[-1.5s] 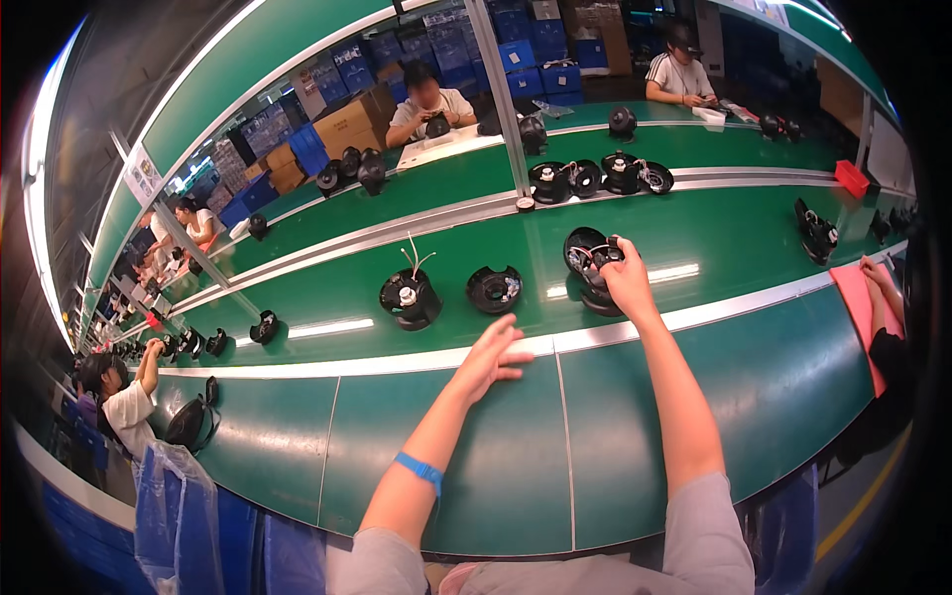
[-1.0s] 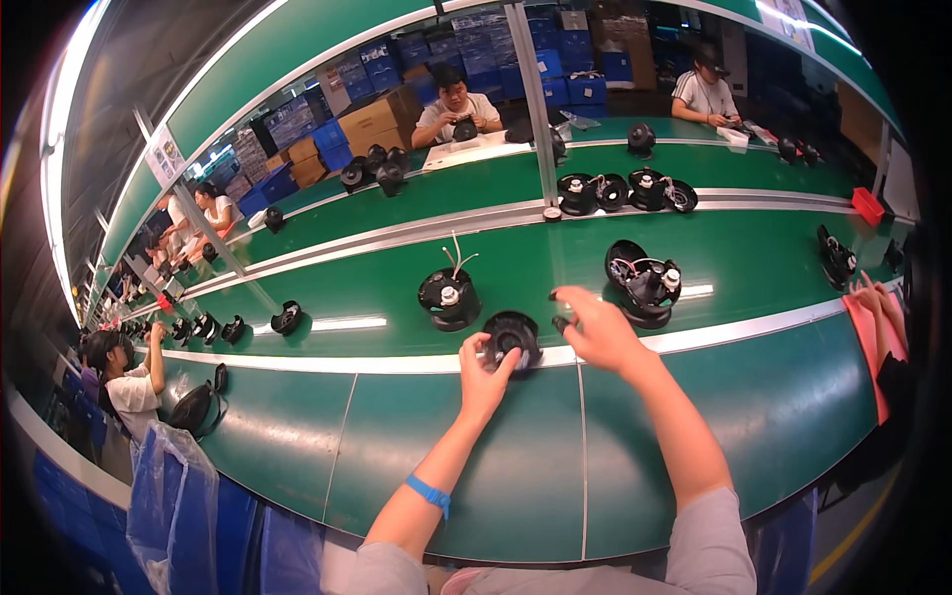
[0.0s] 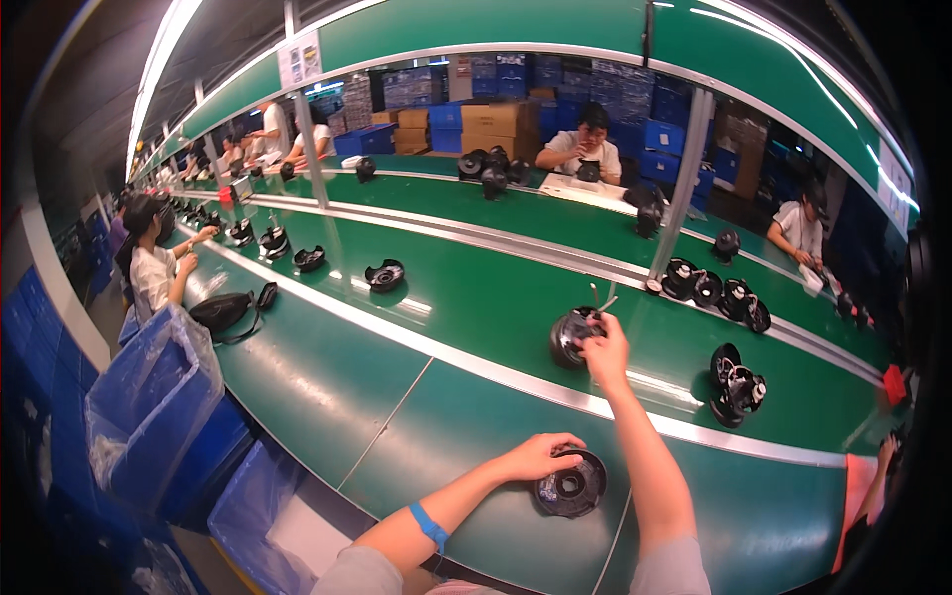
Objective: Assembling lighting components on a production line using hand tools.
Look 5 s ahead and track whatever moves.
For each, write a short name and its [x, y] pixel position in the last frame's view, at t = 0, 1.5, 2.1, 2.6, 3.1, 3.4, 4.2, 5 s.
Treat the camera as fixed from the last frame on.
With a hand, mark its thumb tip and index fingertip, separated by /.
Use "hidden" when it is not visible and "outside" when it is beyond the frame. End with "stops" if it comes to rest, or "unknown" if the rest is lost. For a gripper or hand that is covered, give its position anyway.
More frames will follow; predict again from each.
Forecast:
round black cover with circuit board: [570, 482] [555, 412] stops
black lamp body with motor and wires: [577, 336] [620, 411] [604, 411] stops
left hand: [580, 460]/[585, 448] [524, 385]/[564, 390] [544, 402]/[571, 393] [551, 420]/[569, 387] [560, 430]/[565, 385] [560, 435]/[567, 386] [547, 412]/[564, 386] [550, 424]/[559, 388]
right hand: [587, 341]/[593, 316] [602, 447]/[593, 431] [576, 465]/[575, 446] [575, 462]/[575, 448] [575, 462]/[574, 448] [573, 467]/[572, 442] [572, 460]/[566, 440] [564, 465]/[560, 449]

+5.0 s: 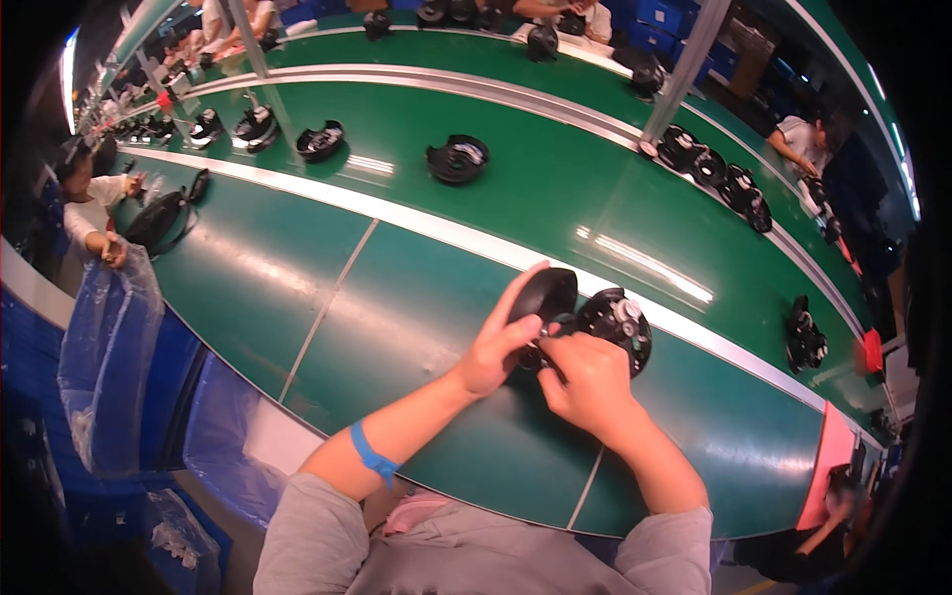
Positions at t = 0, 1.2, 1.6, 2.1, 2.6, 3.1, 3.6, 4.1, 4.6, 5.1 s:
round black cover with circuit board: [541, 309] [468, 337] [505, 320] [558, 325] [566, 331] [547, 314] [729, 279] [751, 268] stops
black lamp body with motor and wires: [614, 330] [563, 375] [581, 344] [614, 341] [620, 343] [636, 388] [725, 343] [731, 309] stops
round black cover with circuit board: [457, 159] [457, 159] [457, 159] [457, 159] [457, 159] [457, 159] [457, 159] [457, 159] [565, 216] [576, 209]
round black cover with circuit board: [320, 141] [320, 141] [320, 141] [320, 141] [320, 141] [320, 141] [384, 159] [290, 229] [265, 238] [265, 238]
left hand: [535, 320]/[544, 267] [499, 276]/[543, 275] [526, 303]/[533, 266] [526, 322]/[531, 272] [517, 315]/[520, 268] [490, 263]/[523, 266] [371, 158]/[381, 166] [273, 232]/[285, 227] [130, 232]/[137, 242] [176, 246]/[157, 241]
right hand: [551, 367]/[546, 348] [593, 330]/[580, 308] [545, 360]/[542, 342] [536, 371]/[539, 359] [527, 364]/[529, 356] [584, 349]/[562, 331] [692, 261]/[688, 250] [613, 271]/[625, 228] [587, 266]/[594, 233] [595, 270]/[603, 242]

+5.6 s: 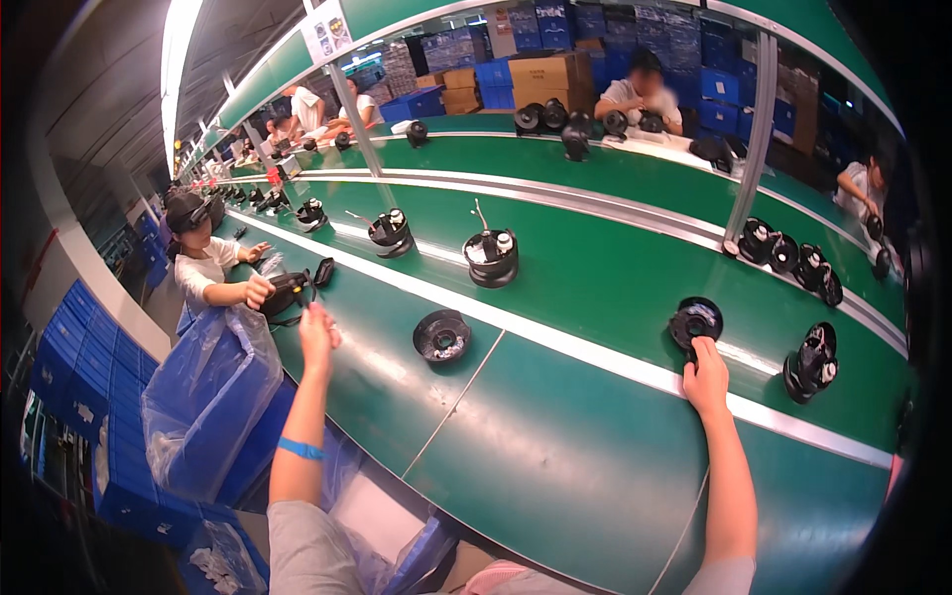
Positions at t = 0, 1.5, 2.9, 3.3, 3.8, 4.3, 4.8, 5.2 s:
round black cover with circuit board: [695, 323] [542, 379] [593, 405] [591, 367] [606, 366] [608, 391] [611, 396] [615, 407]
black lamp body with motor and wires: [491, 257] [491, 257] [612, 314] [681, 392] [687, 382] [673, 392] [669, 399] [666, 401]
cutting pliers with black and yellow handles: [308, 302] [635, 450] [600, 481] stops
left hand: [312, 301]/[323, 317] [554, 372]/[538, 337] [599, 374]/[592, 363] [572, 343]/[589, 343] [578, 347]/[611, 343] [579, 365]/[621, 366] [597, 403]/[616, 353] [617, 448]/[620, 361]
right hand: [695, 364]/[695, 342] [638, 460]/[646, 441] [631, 308]/[626, 291] [701, 386]/[692, 369] [660, 404]/[652, 385] [637, 432]/[630, 412] [619, 444]/[625, 431] [620, 451]/[627, 441]

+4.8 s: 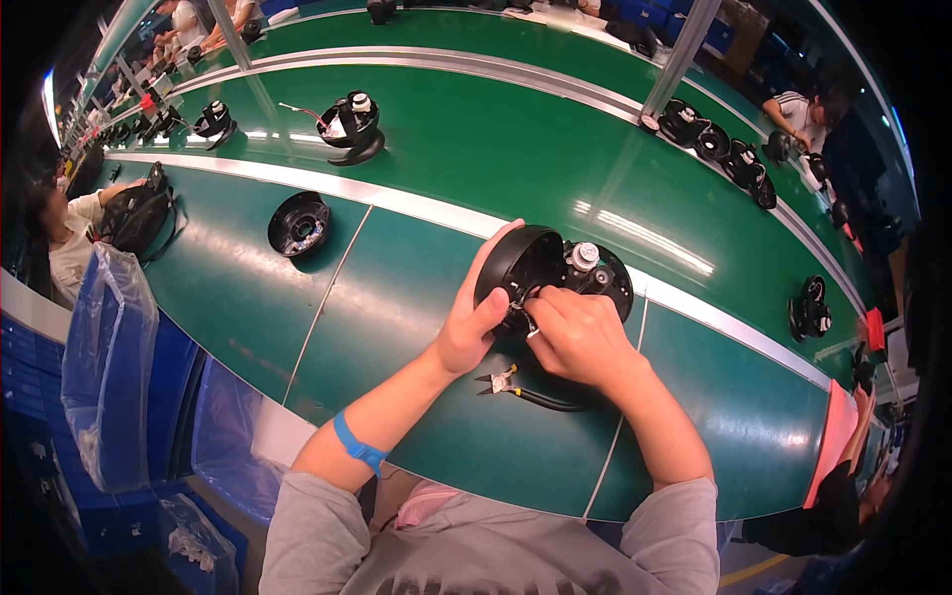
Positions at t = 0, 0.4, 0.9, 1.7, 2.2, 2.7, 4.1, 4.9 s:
round black cover with circuit board: [518, 275] [520, 298] [516, 273] [553, 281] [579, 283] [604, 286] [546, 283] [586, 289]
black lamp body with motor and wires: [593, 283] [590, 285] [586, 285] [605, 296] [603, 296] [605, 297] [625, 293] [636, 298]
left hand: [501, 289]/[520, 225] [534, 346]/[525, 235] [479, 280]/[497, 221] [493, 279]/[503, 225] [510, 305]/[509, 229] [522, 319]/[510, 228] [479, 251]/[500, 225] [516, 280]/[515, 229]
right hand: [535, 333]/[540, 318] [536, 342]/[543, 330] [532, 331]/[522, 303] [531, 332]/[523, 306] [518, 346]/[525, 326] [513, 350]/[526, 335] [539, 314]/[531, 292] [536, 327]/[537, 315]

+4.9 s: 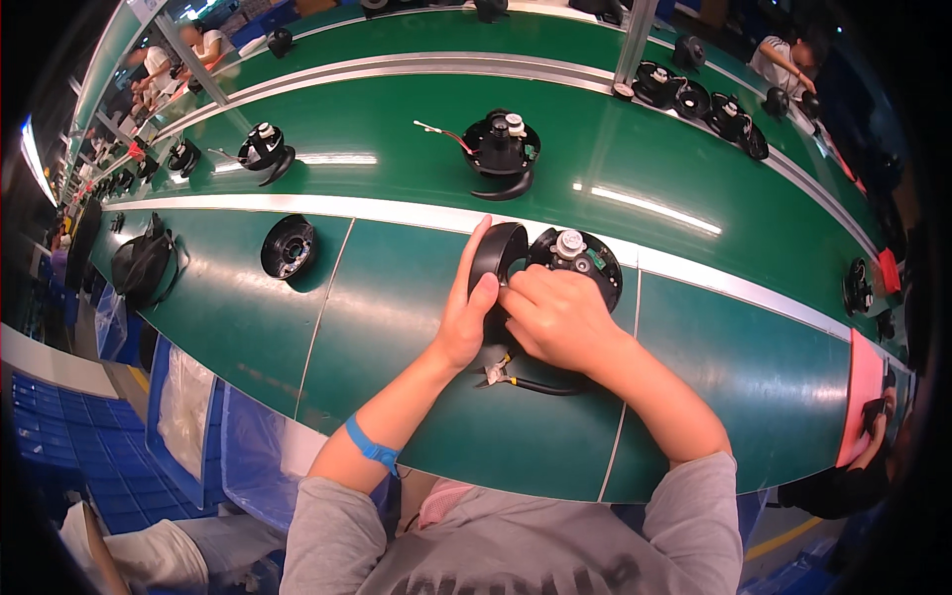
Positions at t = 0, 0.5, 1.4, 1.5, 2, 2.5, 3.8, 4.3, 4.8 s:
round black cover with circuit board: [498, 268] [453, 276] [649, 158] stops
round black cover with circuit board: [289, 247] [289, 247] [385, 213] [410, 221] [455, 250] [447, 264] [440, 284] [432, 270] [429, 277]
black lamp body with motor and wires: [574, 269] [557, 306] [660, 211] stops
black lamp body with motor and wires: [501, 152] [501, 152] [501, 152] [513, 160] [482, 266] [418, 283] [432, 259] stops
left hand: [488, 271]/[486, 221] [418, 223]/[436, 219] [353, 216]/[386, 216] [375, 218]/[407, 218] [409, 227]/[470, 221] [409, 237]/[461, 226] [425, 276]/[473, 225] [392, 242]/[447, 211] [409, 266]/[441, 216]
right hand: [519, 314]/[516, 303] [594, 231]/[587, 232] [583, 155]/[583, 118] [566, 161]/[561, 126] [594, 236]/[576, 203] [536, 259]/[519, 243] [499, 306]/[490, 291] [486, 313]/[470, 298] [478, 328]/[468, 312]

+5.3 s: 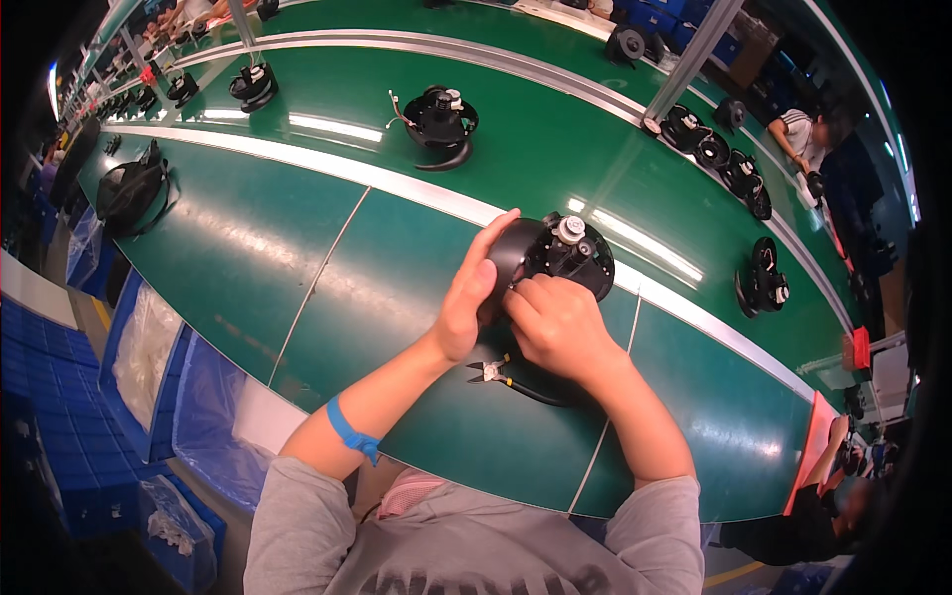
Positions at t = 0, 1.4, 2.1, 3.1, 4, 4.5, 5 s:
round black cover with circuit board: [510, 268] [468, 268] [466, 274] [652, 163] [666, 193] stops
black lamp body with motor and wires: [573, 259] [554, 270] [556, 264] [645, 214] [669, 267] stops
black lamp body with motor and wires: [440, 125] [440, 125] [440, 125] [440, 125] [618, 260] [680, 311] [680, 311]
left hand: [483, 257]/[513, 214] [458, 242]/[487, 222] [437, 238]/[481, 227] [474, 267]/[495, 272] [486, 275]/[503, 278] [497, 333]/[498, 312] [477, 367]/[481, 351]
right hand: [518, 316]/[514, 300] [493, 315]/[489, 304] [509, 293]/[503, 279] [655, 213]/[664, 186] [660, 255]/[661, 228] [616, 345]/[619, 319] [505, 333]/[507, 304]

